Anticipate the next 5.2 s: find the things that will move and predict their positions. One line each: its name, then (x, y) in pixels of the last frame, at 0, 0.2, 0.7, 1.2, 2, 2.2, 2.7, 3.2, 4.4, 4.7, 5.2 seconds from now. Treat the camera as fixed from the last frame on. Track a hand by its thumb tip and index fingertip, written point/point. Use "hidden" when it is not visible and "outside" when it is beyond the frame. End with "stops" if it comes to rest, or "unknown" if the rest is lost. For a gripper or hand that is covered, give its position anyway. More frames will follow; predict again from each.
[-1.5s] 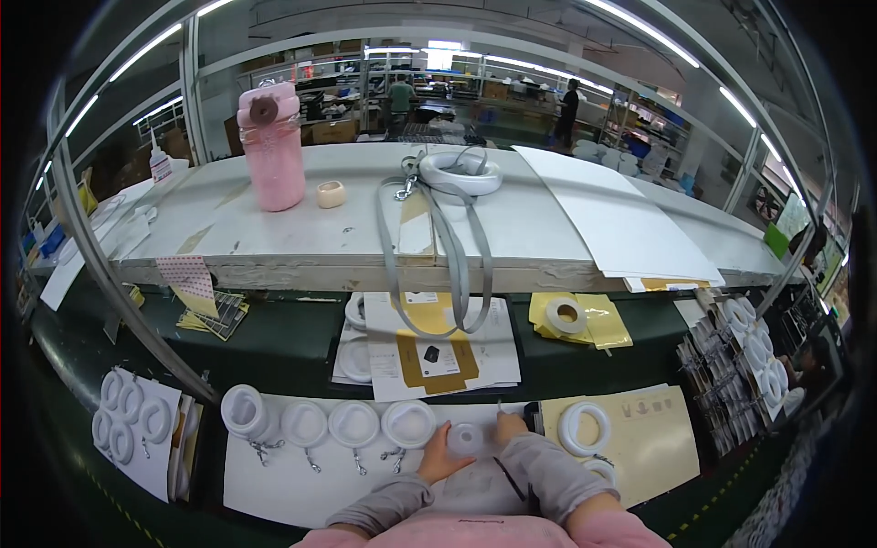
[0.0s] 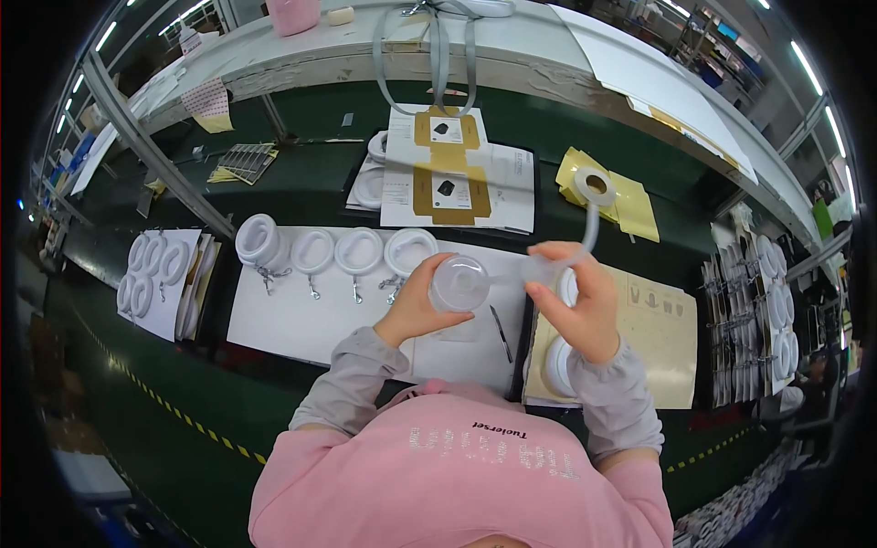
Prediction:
translucent squeeze bottle: (459, 285) (472, 290) (490, 306) (505, 277) (504, 249) (501, 265) (504, 281) (503, 270) (497, 279) (498, 278) (503, 282)
bottle cap with bent spout: (545, 270) (509, 273) (514, 283) (534, 225) (530, 197) (534, 231) (531, 249) (528, 247) (520, 262) (520, 261) (527, 267)
left hand: (467, 317)/(450, 254) (477, 320)/(471, 253) (480, 324)/(506, 251) (507, 272)/(519, 218) (519, 249)/(511, 189) (499, 277)/(515, 214) (500, 295)/(514, 235) (515, 286)/(500, 231) (505, 302)/(495, 242) (505, 303)/(494, 242) (509, 306)/(503, 244)
right hand: (536, 290)/(547, 252) (505, 290)/(495, 256) (523, 285)/(500, 256) (517, 227)/(527, 201) (523, 203)/(522, 177) (522, 245)/(517, 215) (512, 263)/(517, 237) (507, 262)/(521, 242) (498, 277)/(513, 250) (499, 278)/(515, 249) (507, 282)/(519, 256)

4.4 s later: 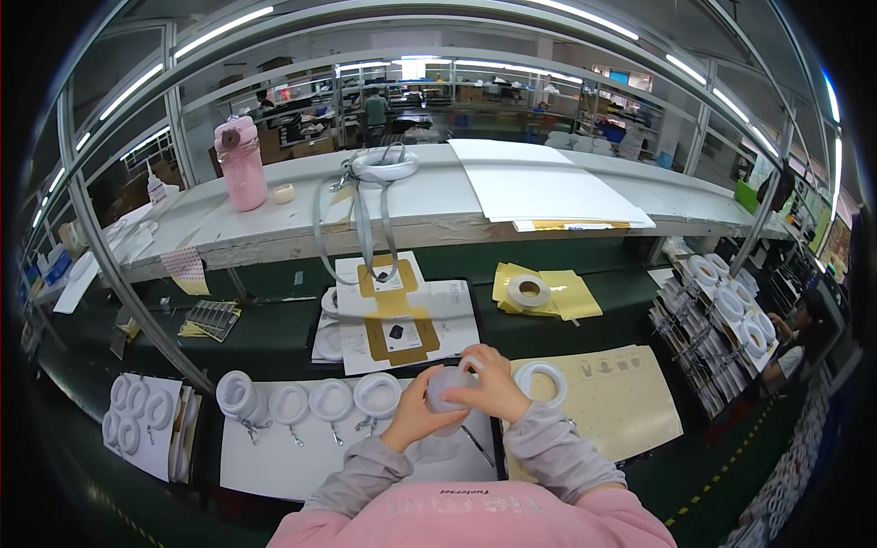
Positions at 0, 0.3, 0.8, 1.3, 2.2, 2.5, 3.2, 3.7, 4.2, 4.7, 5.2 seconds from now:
bottle cap with bent spout: (459, 379) (458, 379) (463, 382) (461, 381) (434, 385) (437, 388) (447, 395) stops
small white cloth: hidden hidden hidden hidden hidden hidden (432, 444) (439, 458) (435, 491) (421, 476) (435, 467)
left hand: (463, 415)/(443, 370) (464, 415)/(443, 370) (467, 417)/(449, 369) (467, 415)/(449, 370) (453, 406)/(425, 383) (452, 410)/(420, 386) (430, 460)/(439, 451) (434, 467)/(434, 450) (439, 482)/(436, 466) (383, 528)/(397, 530) (422, 532)/(427, 530)
right hand: (452, 396)/(459, 372) (453, 398)/(460, 371) (460, 398)/(464, 375) (455, 395)/(457, 371) (433, 400)/(443, 377) (457, 428)/(461, 401) (482, 473)/(482, 452) (473, 492)/(470, 471) (439, 485)/(431, 491) (426, 471)/(424, 466) (439, 465)/(438, 466)

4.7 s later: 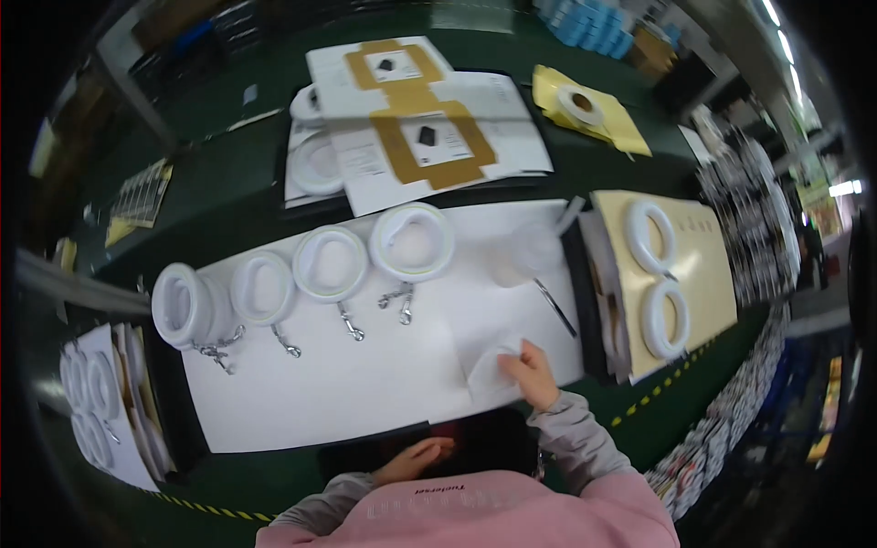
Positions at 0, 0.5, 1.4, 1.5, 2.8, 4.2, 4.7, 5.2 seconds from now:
small white cloth: (492, 370) (495, 345) (516, 311) (520, 308) (529, 303) stops
white ring retractable leash: (103, 384) (103, 384) (103, 384) (103, 384) (88, 450) (387, 498) (389, 489) (346, 500)
white ring retractable leash: (97, 440) (97, 440) (97, 440) (97, 440) (95, 440) (409, 488) (405, 479) (346, 479)
left hand: (435, 444)/(447, 437) (452, 413)/(454, 408) (385, 418)/(382, 410) (381, 423)/(380, 415) (105, 461)/(93, 444) (380, 462)/(390, 447) (397, 460)/(408, 450) (354, 484)/(356, 476)
right hand: (499, 361)/(492, 352) (507, 345)/(504, 345) (534, 291)/(530, 283) (539, 287)/(535, 279) (417, 393)/(408, 381) (377, 494)/(354, 494) (386, 494)/(372, 483) (609, 398)/(590, 399)

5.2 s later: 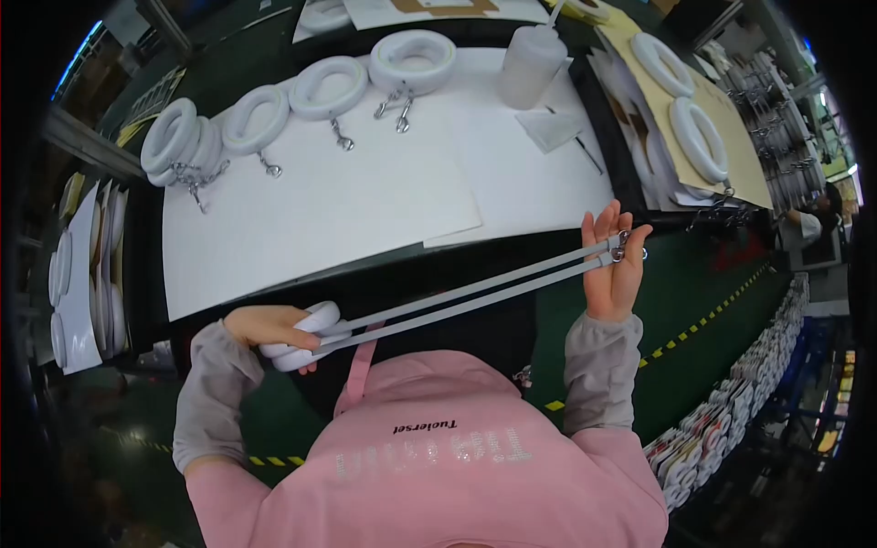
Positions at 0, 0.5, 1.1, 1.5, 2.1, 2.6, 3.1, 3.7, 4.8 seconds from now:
white ring retractable leash: (295, 351) (309, 355) (302, 356) (285, 364) (297, 365) (272, 360) (301, 364) (283, 359) (300, 270)
white ring retractable leash: (304, 327) (308, 338) (305, 333) (287, 343) (301, 338) (276, 335) (305, 342) (277, 340) (342, 283)
left hand: (316, 343)/(327, 348) (294, 370)/(296, 365) (321, 372)/(313, 367) (295, 370)/(290, 367) (322, 374)/(312, 370) (293, 373)/(282, 364) (319, 373)/(313, 369) (304, 296)/(299, 362) (293, 214)/(341, 263)
right hand: (655, 231)/(631, 224) (770, 282)/(766, 275) (433, 330)/(433, 331) (676, 283)/(676, 281) (485, 303)/(480, 305) (586, 297)/(584, 293) (420, 352)/(420, 346) (576, 285)/(588, 303) (401, 342)/(397, 247)

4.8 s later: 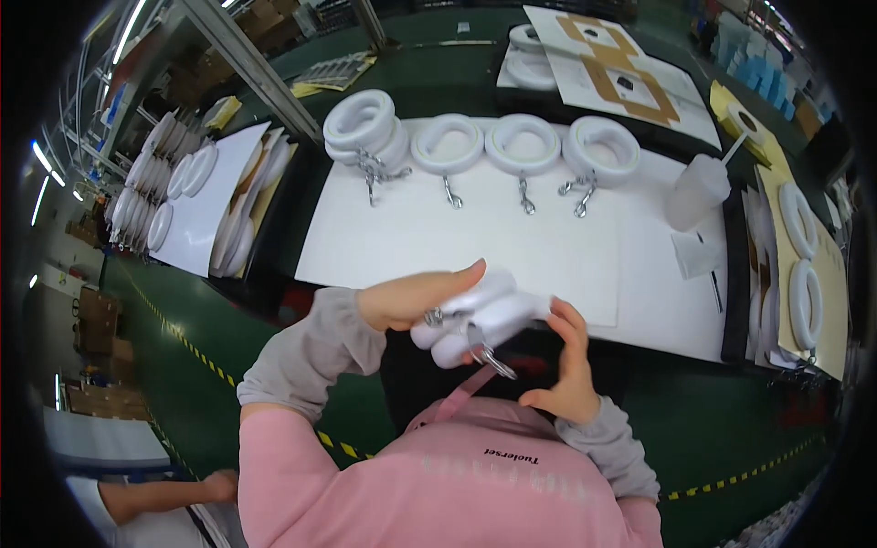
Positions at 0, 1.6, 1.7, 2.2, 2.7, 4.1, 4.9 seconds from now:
white ring retractable leash: (463, 304) (432, 122) stops
white ring retractable leash: (489, 327) (436, 142) stops
white cardboard sheet: (201, 203) (201, 203) (201, 203) (201, 203) (201, 203) (187, 204) (217, 214)
left hand: (480, 257)/(499, 313) (447, 395)/(460, 389) (447, 394)/(459, 388) (468, 371)/(481, 362) (490, 368)/(502, 356) (231, 209)/(218, 205) (200, 195)/(195, 199)
right hand: (518, 396)/(548, 318) (570, 436)/(567, 426) (571, 434)/(568, 424) (610, 372)/(608, 360) (606, 365)/(602, 351) (546, 374)/(534, 357) (461, 312)/(445, 298)

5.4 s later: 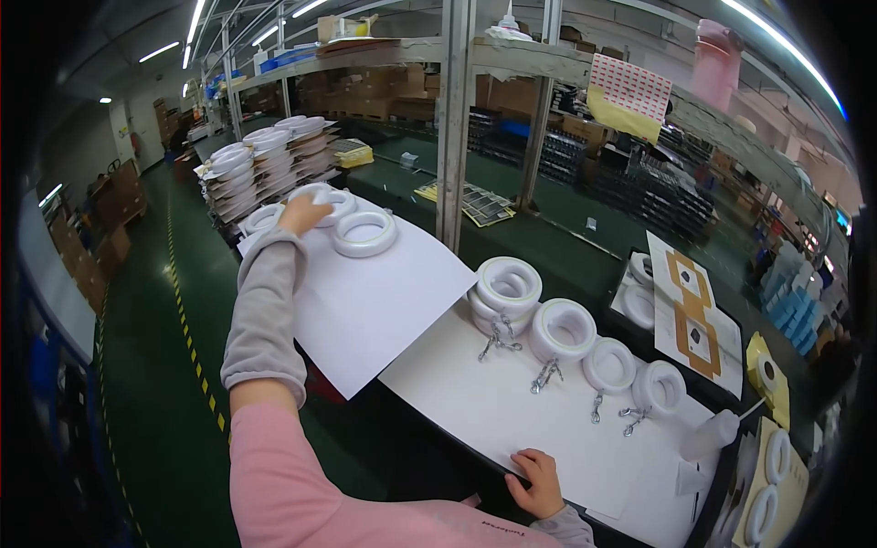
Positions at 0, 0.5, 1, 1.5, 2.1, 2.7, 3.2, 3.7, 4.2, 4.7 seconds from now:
white ring retractable leash: (364, 233) (405, 219) (588, 497) (636, 523) outside outside (433, 504) (463, 504) (398, 481) (478, 513)
white ring retractable leash: (332, 205) (377, 215) (580, 485) (635, 512) (585, 541) outside (486, 511) (493, 501) (440, 481) (514, 511)
left hand: (331, 212)/(317, 207) (407, 233)/(397, 220) (543, 475)/(555, 461) (558, 523)/(587, 508) (553, 530)/(565, 529) outside (461, 535)/(451, 528) (445, 515)/(440, 508) (446, 517)/(436, 506) (466, 528)/(457, 514)
right hand: (510, 478)/(516, 458) (519, 475)/(525, 457) (562, 486)/(602, 444) (564, 526)/(578, 505) (531, 523)/(549, 492) outside/(535, 532) outside outside outside outside

